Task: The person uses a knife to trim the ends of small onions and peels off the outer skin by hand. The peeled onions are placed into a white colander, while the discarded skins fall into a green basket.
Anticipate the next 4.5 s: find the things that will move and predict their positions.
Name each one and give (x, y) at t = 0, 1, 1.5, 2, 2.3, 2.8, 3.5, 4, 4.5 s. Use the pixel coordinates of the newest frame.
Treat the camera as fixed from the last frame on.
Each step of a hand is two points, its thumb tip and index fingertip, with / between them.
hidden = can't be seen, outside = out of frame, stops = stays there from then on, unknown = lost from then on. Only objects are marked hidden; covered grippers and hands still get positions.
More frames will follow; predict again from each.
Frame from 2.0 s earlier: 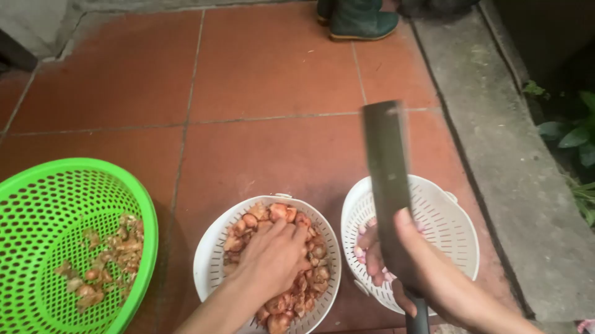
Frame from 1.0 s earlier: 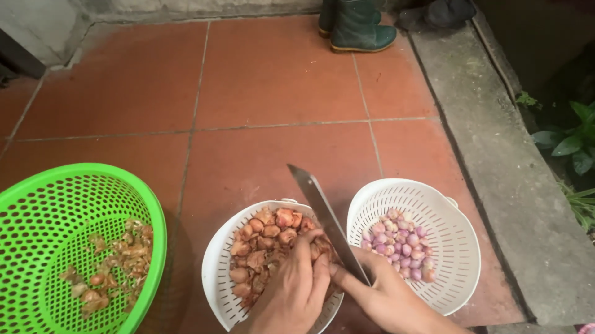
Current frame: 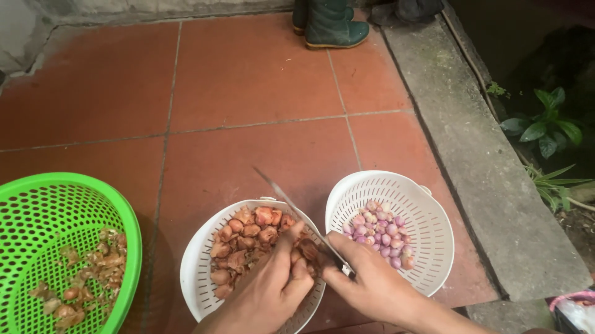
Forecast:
cleaver knife with black handle: (311, 227) (288, 265) (278, 267) (282, 259) (308, 235) (316, 243) (297, 246) (295, 246) (288, 249)
small shallot: (308, 249) hidden hidden hidden (291, 252) (282, 247) (292, 258) (278, 253) (283, 254)
right hand: (327, 267)/(333, 267) (302, 294)/(294, 230) (298, 300)/(293, 233) (304, 285)/(294, 249) (334, 251)/(309, 256) (330, 245)/(330, 307) (324, 266)/(289, 242) (317, 268)/(282, 243) (320, 275)/(290, 242)

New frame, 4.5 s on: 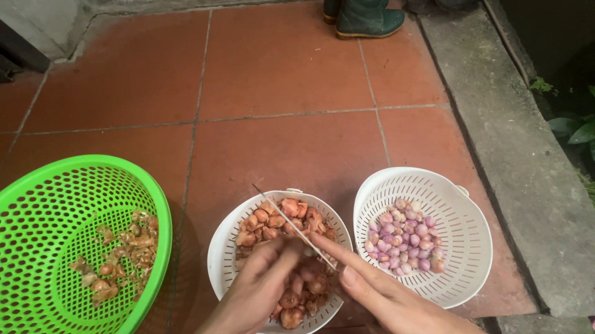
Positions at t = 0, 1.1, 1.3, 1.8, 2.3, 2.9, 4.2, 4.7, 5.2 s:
cleaver knife with black handle: (310, 244) (324, 253) (329, 249) (318, 254) (321, 240) (301, 259) (305, 241) (289, 238) (289, 238)
small shallot: (304, 249) hidden hidden hidden (301, 260) hidden (275, 220) (313, 250) (312, 267)
left hand: (301, 245)/(317, 242) (302, 281)/(304, 248) (302, 278)/(306, 247) (317, 305)/(302, 248) (295, 259)/(301, 242) (304, 285)/(303, 248) (271, 232)/(275, 219) (307, 260)/(315, 255) (304, 259)/(312, 262)
right hand: (342, 272)/(312, 238) (340, 278)/(311, 246) (337, 276)/(310, 239) (336, 275)/(312, 238) (328, 266)/(311, 231) (326, 282)/(306, 239) (311, 274)/(317, 214) (312, 271)/(312, 258) (317, 271)/(317, 257)

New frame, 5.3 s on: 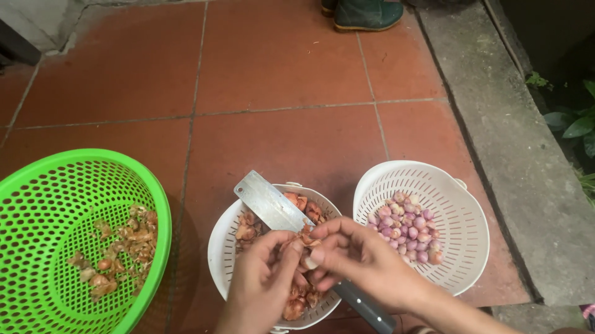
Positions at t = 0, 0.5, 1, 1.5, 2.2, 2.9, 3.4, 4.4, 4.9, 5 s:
small shallot: (310, 252) (317, 254) (328, 247) (314, 248) (323, 260) (317, 254) (340, 243) (344, 255) (349, 255) (349, 254)
left hand: (301, 244)/(310, 251) (301, 250)/(310, 262) (269, 243)/(267, 256) (305, 260)/(308, 250) (281, 255)/(277, 262) (314, 263)/(314, 257) (305, 254)/(321, 242) (314, 262)/(315, 256) (309, 257)/(324, 245) (309, 257)/(324, 247)
right hand: (315, 260)/(312, 240) (316, 275)/(311, 256) (324, 267)/(323, 244) (313, 263)/(317, 249) (326, 270)/(313, 262) (322, 270)/(320, 253) (338, 247)/(327, 246) (327, 259)/(322, 252) (333, 263)/(329, 265) (332, 262)/(329, 265)

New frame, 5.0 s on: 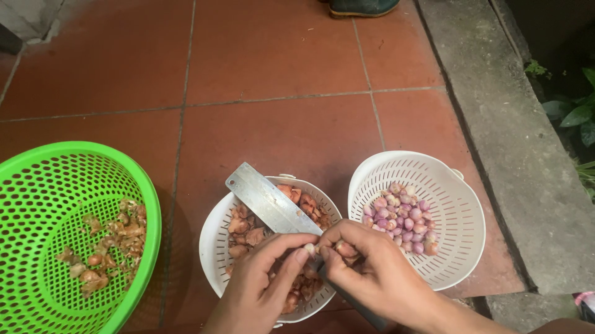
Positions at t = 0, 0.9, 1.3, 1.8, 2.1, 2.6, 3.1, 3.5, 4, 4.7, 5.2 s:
small shallot: (345, 249) (343, 252) (348, 249) (344, 237) (341, 229) (331, 239) (325, 246) (318, 234) (329, 242) (303, 250) (297, 240)
left hand: (304, 253)/(319, 241) (306, 251)/(318, 242) (296, 248)/(314, 235) (360, 222)/(353, 188) (323, 242)/(321, 231) (311, 246)/(312, 251) (310, 246)/(315, 263) (299, 245)/(300, 251) (274, 266)/(267, 266) (298, 263)/(304, 240) (294, 249)/(295, 234)
right hand: (328, 257)/(324, 260) (326, 260)/(321, 262) (335, 262)/(329, 263) (323, 293)/(301, 276) (342, 242)/(332, 223) (331, 254)/(325, 233) (335, 251)/(317, 241) (324, 251)/(311, 224) (330, 260)/(313, 232) (303, 268)/(294, 243) (307, 261)/(301, 232)

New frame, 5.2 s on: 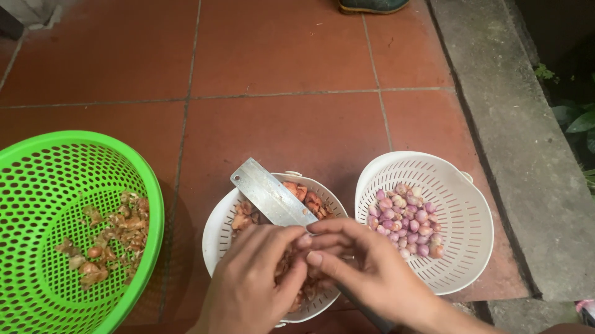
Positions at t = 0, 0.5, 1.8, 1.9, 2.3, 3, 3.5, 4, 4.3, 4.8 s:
small shallot: (304, 242) (318, 242) (321, 249) (321, 245) (315, 249) (311, 257) (321, 242) (321, 252) (320, 252) (320, 244)
left hand: (301, 251)/(302, 236) (306, 247)/(309, 237) (292, 254)/(285, 257) (294, 253)/(291, 253) (308, 254)/(319, 261) (299, 267)/(297, 273) (307, 252)/(311, 249) (306, 251)/(295, 277) (299, 247)/(295, 272) (266, 258)/(276, 242)
right hand: (313, 263)/(307, 234) (320, 256)/(316, 233) (331, 263)/(319, 241) (329, 258)/(317, 234) (324, 261)/(311, 240) (317, 274)/(311, 248) (324, 263)/(322, 234) (324, 275)/(324, 248) (323, 275)/(322, 245) (331, 250)/(315, 227)

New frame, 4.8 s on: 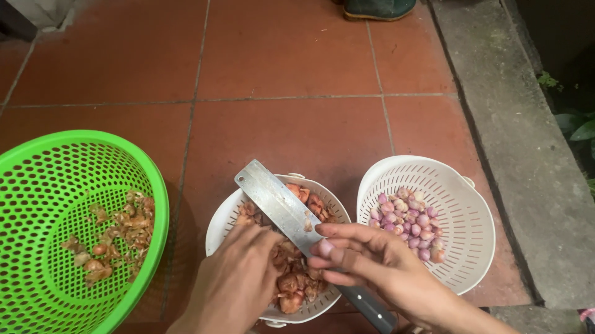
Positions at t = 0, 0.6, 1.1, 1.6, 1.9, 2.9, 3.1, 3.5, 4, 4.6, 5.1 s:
small shallot: (323, 249) (322, 252) (324, 245) (321, 252) (322, 261) (326, 255) (326, 259) (326, 257) (325, 257) (322, 265) (327, 257)
left hand: (269, 261)/(279, 245) (324, 257)/(315, 251) (311, 252)/(309, 253) (305, 248)/(294, 278) (291, 250)/(287, 266) (307, 254)/(304, 269) (307, 261)/(302, 278) (305, 254)/(300, 265) (307, 252)/(302, 271) (299, 255)/(295, 278) (307, 270)/(309, 256)
right hand: (333, 255)/(318, 232) (332, 248)/(317, 234) (330, 254)/(325, 236) (324, 265)/(323, 248) (326, 268)/(318, 254) (325, 261)/(323, 253) (328, 264)/(326, 256) (326, 263)/(320, 253) (326, 261)/(324, 252) (325, 267)/(320, 257) (328, 260)/(326, 252)

